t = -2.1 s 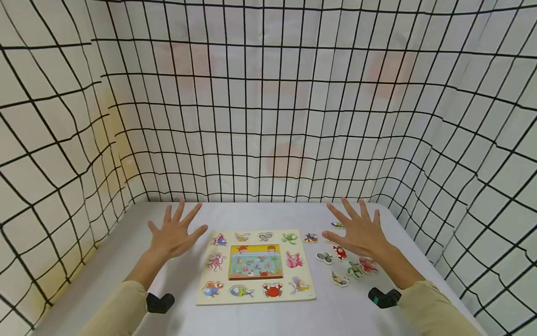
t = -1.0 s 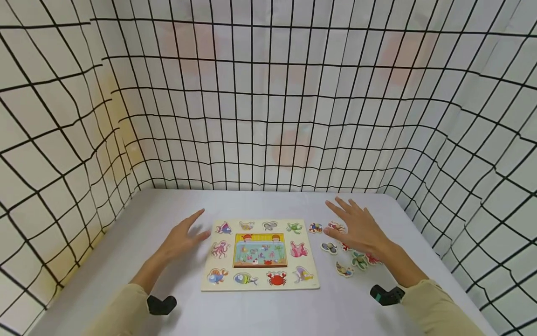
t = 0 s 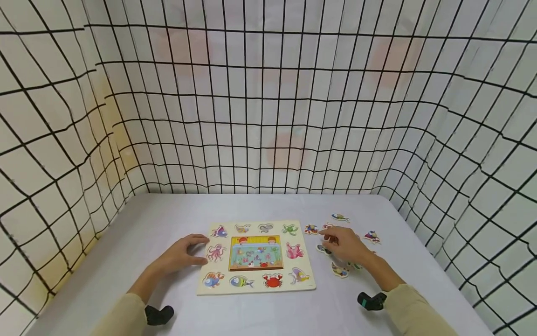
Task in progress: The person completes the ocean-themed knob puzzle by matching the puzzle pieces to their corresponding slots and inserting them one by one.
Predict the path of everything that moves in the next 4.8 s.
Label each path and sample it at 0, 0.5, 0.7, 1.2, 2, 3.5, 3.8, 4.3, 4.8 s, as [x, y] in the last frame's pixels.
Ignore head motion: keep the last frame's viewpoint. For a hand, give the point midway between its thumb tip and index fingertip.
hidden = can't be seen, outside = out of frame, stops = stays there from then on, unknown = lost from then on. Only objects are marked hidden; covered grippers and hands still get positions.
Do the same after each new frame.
gray shell puzzle piece: [324, 249] [323, 249] [323, 248] [323, 246] [318, 242] [300, 229] [295, 226] [284, 226] [276, 225]
right hand: [324, 238] [326, 247] [326, 247] [324, 243] [321, 240] [304, 228] [299, 226] [289, 226] [281, 225]

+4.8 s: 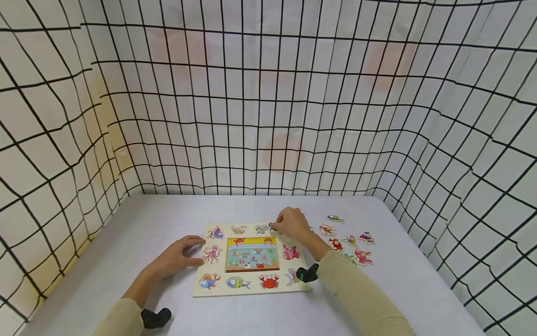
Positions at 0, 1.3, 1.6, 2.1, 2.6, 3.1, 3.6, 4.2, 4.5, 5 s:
gray shell puzzle piece: [273, 226] [261, 228] stops
right hand: [278, 226] [265, 227] [264, 229] [265, 229] [264, 228] [265, 223] [273, 219] [285, 220] [292, 220] [302, 222]

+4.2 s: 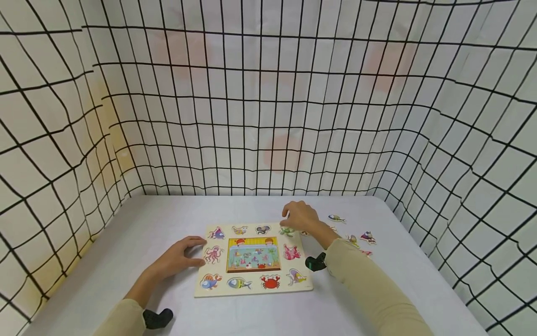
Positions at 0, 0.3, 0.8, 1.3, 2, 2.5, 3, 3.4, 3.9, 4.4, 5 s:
blue and orange hermit crab puzzle piece: [307, 231] [307, 231] [307, 231] [307, 231] [306, 230] [306, 228] [306, 222] [302, 220] [296, 219] [285, 222] [273, 225]
right hand: [285, 220] [293, 220] [303, 222] [309, 226] [312, 228] [312, 227] [309, 220] [305, 219] [299, 218] [289, 220] [277, 224]

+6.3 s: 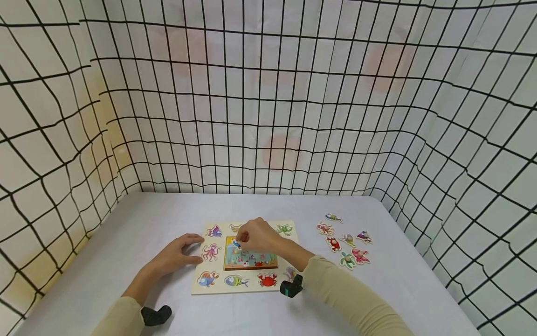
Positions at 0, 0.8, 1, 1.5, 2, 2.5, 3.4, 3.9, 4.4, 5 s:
blue and orange hermit crab puzzle piece: [238, 244] [217, 264] [214, 270] [207, 278] stops
right hand: [242, 242] [222, 262] [219, 267] [213, 276] [208, 280] [209, 282] [229, 259] [239, 254] [251, 250] [269, 245]

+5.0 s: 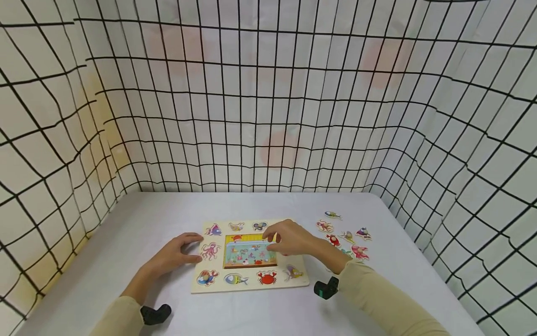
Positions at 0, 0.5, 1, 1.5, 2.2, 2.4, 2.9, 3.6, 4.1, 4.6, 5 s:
yellow-brown sea creature puzzle piece: [332, 267] [332, 267] [332, 267] [332, 267] [329, 266] [329, 266] [321, 247] [303, 226] [287, 221] [277, 217] [267, 216]
right hand: [268, 243] [289, 242] [309, 247] [325, 259] [329, 268] [329, 266] [321, 245] [303, 227] [288, 221] [278, 218] [268, 218]

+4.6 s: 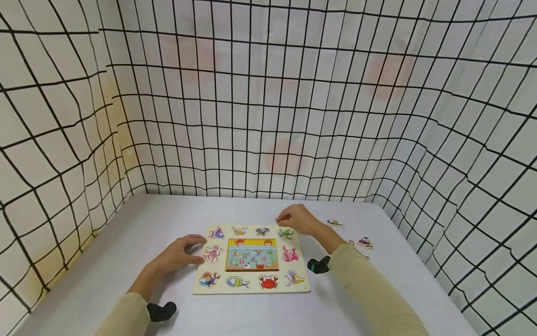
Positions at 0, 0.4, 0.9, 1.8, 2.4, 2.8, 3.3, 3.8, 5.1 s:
yellow-brown sea creature puzzle piece: [280, 221] [270, 221] [256, 222] [241, 226] stops
right hand: [281, 222] [270, 222] [258, 224] [242, 228] [239, 230] [239, 232] [241, 227] [250, 224] [281, 224]

